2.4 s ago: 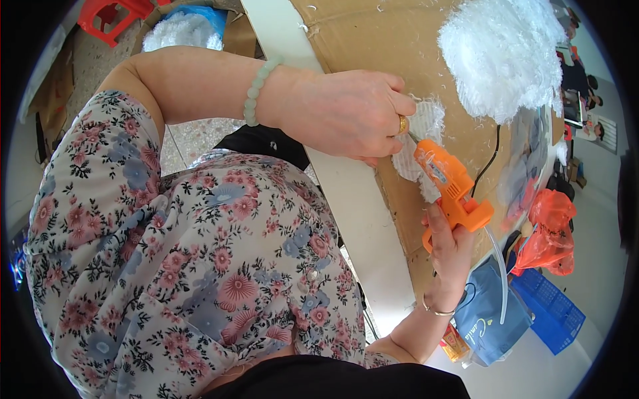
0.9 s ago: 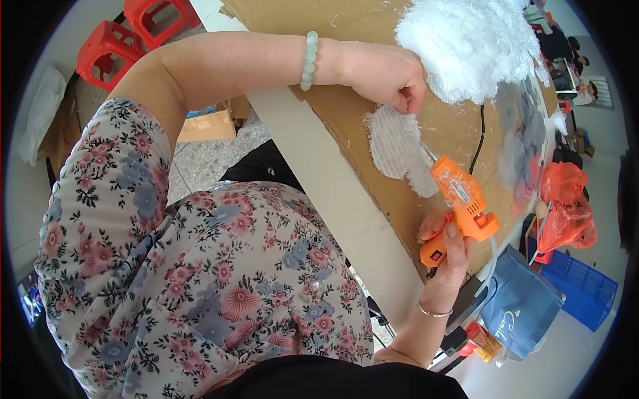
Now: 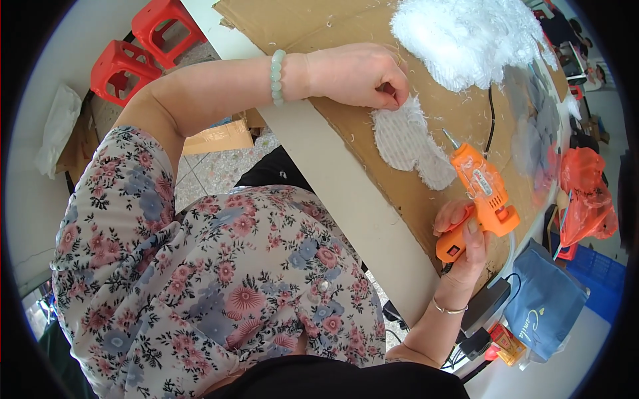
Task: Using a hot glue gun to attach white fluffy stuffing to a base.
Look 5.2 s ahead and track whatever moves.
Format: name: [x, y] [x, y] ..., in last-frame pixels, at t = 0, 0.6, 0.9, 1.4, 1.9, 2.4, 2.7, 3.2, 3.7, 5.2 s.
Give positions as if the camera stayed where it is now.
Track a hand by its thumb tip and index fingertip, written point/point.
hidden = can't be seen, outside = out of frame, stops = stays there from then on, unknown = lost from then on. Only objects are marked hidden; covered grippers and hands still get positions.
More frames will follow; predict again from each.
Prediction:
orange hot glue gun: [483, 190] [483, 190] [479, 187] [446, 175] [431, 168] [434, 183] [434, 193] [417, 187] [421, 198] [428, 196]
white fuzzy fabric piece: [411, 144] [417, 139] [416, 138] [414, 128] [405, 126] [399, 137] [395, 142] [381, 140] [374, 145] [372, 142]
left hand: [393, 104]/[395, 101] [385, 105]/[379, 98] [392, 112]/[387, 105] [380, 103]/[389, 103] [377, 111]/[390, 116] [374, 118]/[383, 119] [373, 119]/[370, 120] [361, 120]/[362, 119] [354, 121]/[353, 120] [352, 120]/[353, 117]
right hand: [472, 220]/[456, 217] [470, 221]/[457, 211] [466, 216]/[456, 208] [432, 201]/[434, 189] [419, 192]/[423, 187] [419, 211]/[425, 198] [418, 219]/[422, 211] [403, 216]/[407, 211] [406, 226]/[412, 220] [412, 222]/[416, 218]

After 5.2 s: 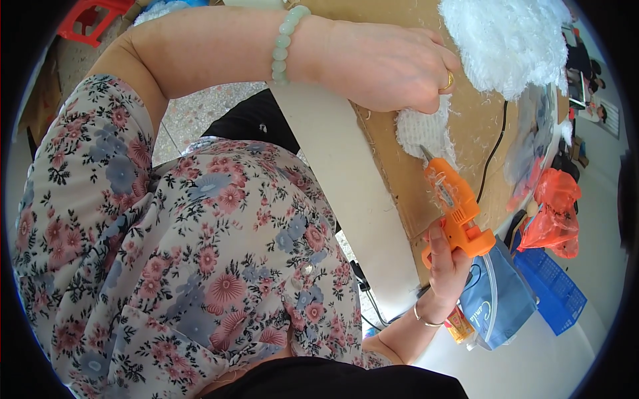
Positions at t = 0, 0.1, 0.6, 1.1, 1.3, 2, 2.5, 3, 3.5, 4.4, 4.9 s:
orange hot glue gun: [457, 205] [460, 204] [450, 206] [442, 205] [440, 204] [450, 203] [458, 207] [452, 204] [451, 203] [437, 188] [442, 182]
left hand: [410, 100]/[411, 97] [408, 100]/[407, 97] [406, 101]/[404, 97] [403, 101]/[398, 97] [402, 100]/[397, 96] [403, 98]/[397, 94] [403, 98]/[400, 94] [403, 96]/[401, 95] [403, 96]/[397, 92] [399, 95]/[392, 91] [407, 95]/[400, 92]
right hand: [435, 228]/[439, 224] [436, 227]/[440, 223] [428, 229]/[433, 224] [420, 231]/[426, 224] [417, 230]/[424, 225] [424, 228]/[431, 223] [429, 235]/[438, 216] [434, 226]/[440, 208] [430, 223]/[433, 215] [416, 214]/[423, 202] [421, 211]/[429, 199]

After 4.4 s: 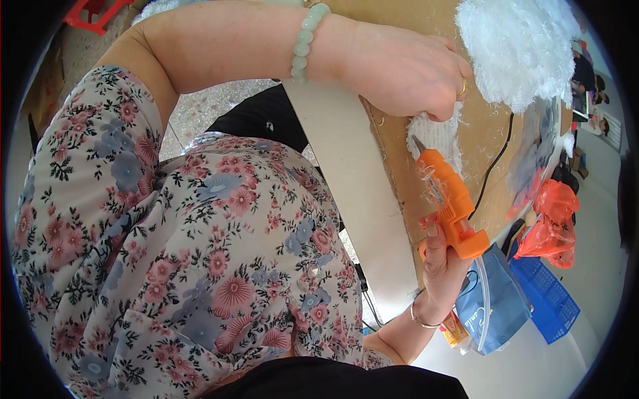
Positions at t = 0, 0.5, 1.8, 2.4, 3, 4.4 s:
orange hot glue gun: [451, 199] [456, 193] [541, 201] [534, 196] [529, 188] [532, 181]
white fuzzy fabric piece: [437, 138] [443, 135] [500, 168] [495, 174] [488, 166] [483, 151]
left hand: [423, 107]/[416, 102] [430, 107]/[424, 104] [497, 117]/[515, 126] [463, 163]/[475, 168] [479, 139]/[497, 142] [466, 133]/[477, 128]
right hand: [431, 224]/[437, 211] [435, 221]/[442, 209] [540, 212]/[523, 193] [534, 201]/[516, 185] [530, 192]/[509, 180] [530, 186]/[509, 173]

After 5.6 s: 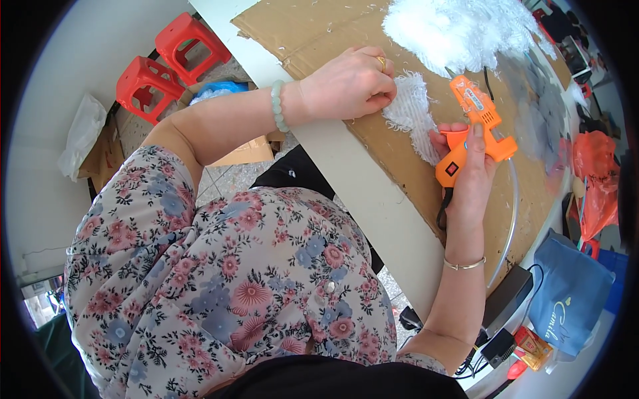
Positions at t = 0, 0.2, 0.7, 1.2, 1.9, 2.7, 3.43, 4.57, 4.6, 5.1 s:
orange hot glue gun: [478, 119] [480, 121] [481, 120] [487, 123] [539, 161] [469, 201] [453, 204] [460, 195] [464, 197] [466, 175]
white fuzzy fabric piece: [413, 115] [415, 117] [414, 113] [419, 118] [427, 124] [421, 140] [414, 139] [413, 131] [416, 132] [429, 131]
left hand: [383, 98]/[387, 94] [399, 88]/[399, 88] [398, 79]/[400, 72] [418, 77]/[423, 75] [431, 90]/[436, 87] [413, 122]/[408, 123] [404, 120]/[399, 121] [415, 104]/[424, 114] [416, 104]/[425, 113] [431, 105]/[445, 112]
right hand: [479, 125]/[456, 123] [478, 127]/[458, 125] [480, 126]/[460, 124] [488, 129]/[464, 127] [536, 178]/[521, 160] [455, 219]/[455, 208] [439, 225]/[439, 220] [442, 219]/[446, 216] [446, 221]/[449, 216] [450, 200]/[452, 197]

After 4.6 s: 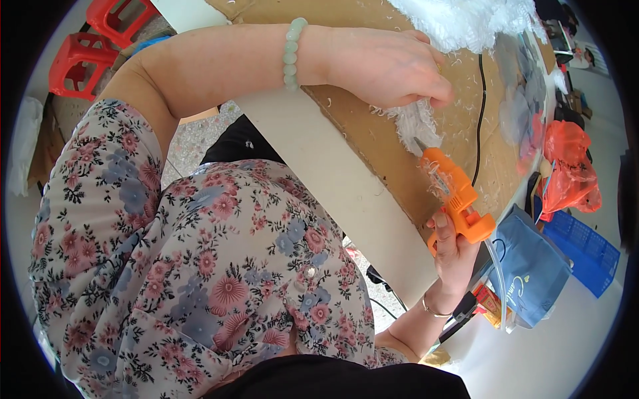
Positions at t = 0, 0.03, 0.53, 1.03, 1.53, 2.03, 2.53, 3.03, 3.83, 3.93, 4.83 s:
orange hot glue gun: [455, 192] [460, 193] [465, 171] [465, 191] [472, 196] [508, 207] [528, 175] [530, 167] [532, 167] [532, 164] [531, 154]
white fuzzy fabric piece: [413, 119] [416, 120] [431, 121] [433, 120] [430, 122] [436, 126] [440, 135] [445, 127] [454, 135] [450, 132] [444, 127]
left hand: [420, 90]/[429, 102] [421, 90]/[430, 102] [439, 94]/[453, 104] [440, 91]/[449, 104] [436, 87]/[445, 101] [439, 93]/[446, 105] [420, 120]/[440, 120] [426, 119]/[429, 115] [435, 131]/[441, 131] [432, 123]/[438, 123] [429, 122]/[441, 120]
right hand: [436, 216]/[438, 210] [440, 218]/[441, 211] [447, 197]/[446, 192] [448, 216]/[449, 209] [457, 219]/[455, 216] [499, 226]/[487, 214] [534, 188]/[515, 176] [534, 177]/[512, 163] [535, 178]/[510, 164] [535, 174]/[509, 162] [536, 164]/[509, 151]

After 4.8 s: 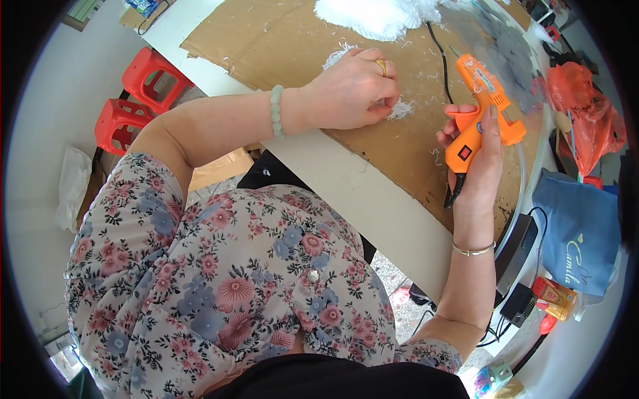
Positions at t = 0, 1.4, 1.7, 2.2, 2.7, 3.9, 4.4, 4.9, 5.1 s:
orange hot glue gun: [486, 100] [474, 100] [471, 95] [459, 96] [448, 94] [436, 98] [417, 91] [450, 86] [432, 81]
white fuzzy fabric piece: [397, 107] [391, 104] [394, 118] [368, 95] [368, 95] [375, 110] [369, 108] stops
left hand: [380, 106]/[387, 100] [378, 103]/[395, 99] [383, 114]/[400, 114] [350, 48]/[350, 45] [352, 77]/[355, 77] [354, 106]/[356, 102] [353, 103]/[353, 99] [354, 99]/[354, 94] [354, 98]/[355, 95]
right hand: [495, 108]/[463, 106] [477, 106]/[448, 104] [471, 100]/[445, 99] [454, 104]/[434, 102] [442, 107]/[424, 104] [430, 106]/[410, 106] [419, 103]/[391, 103] [439, 94]/[418, 90] [422, 90]/[403, 88]

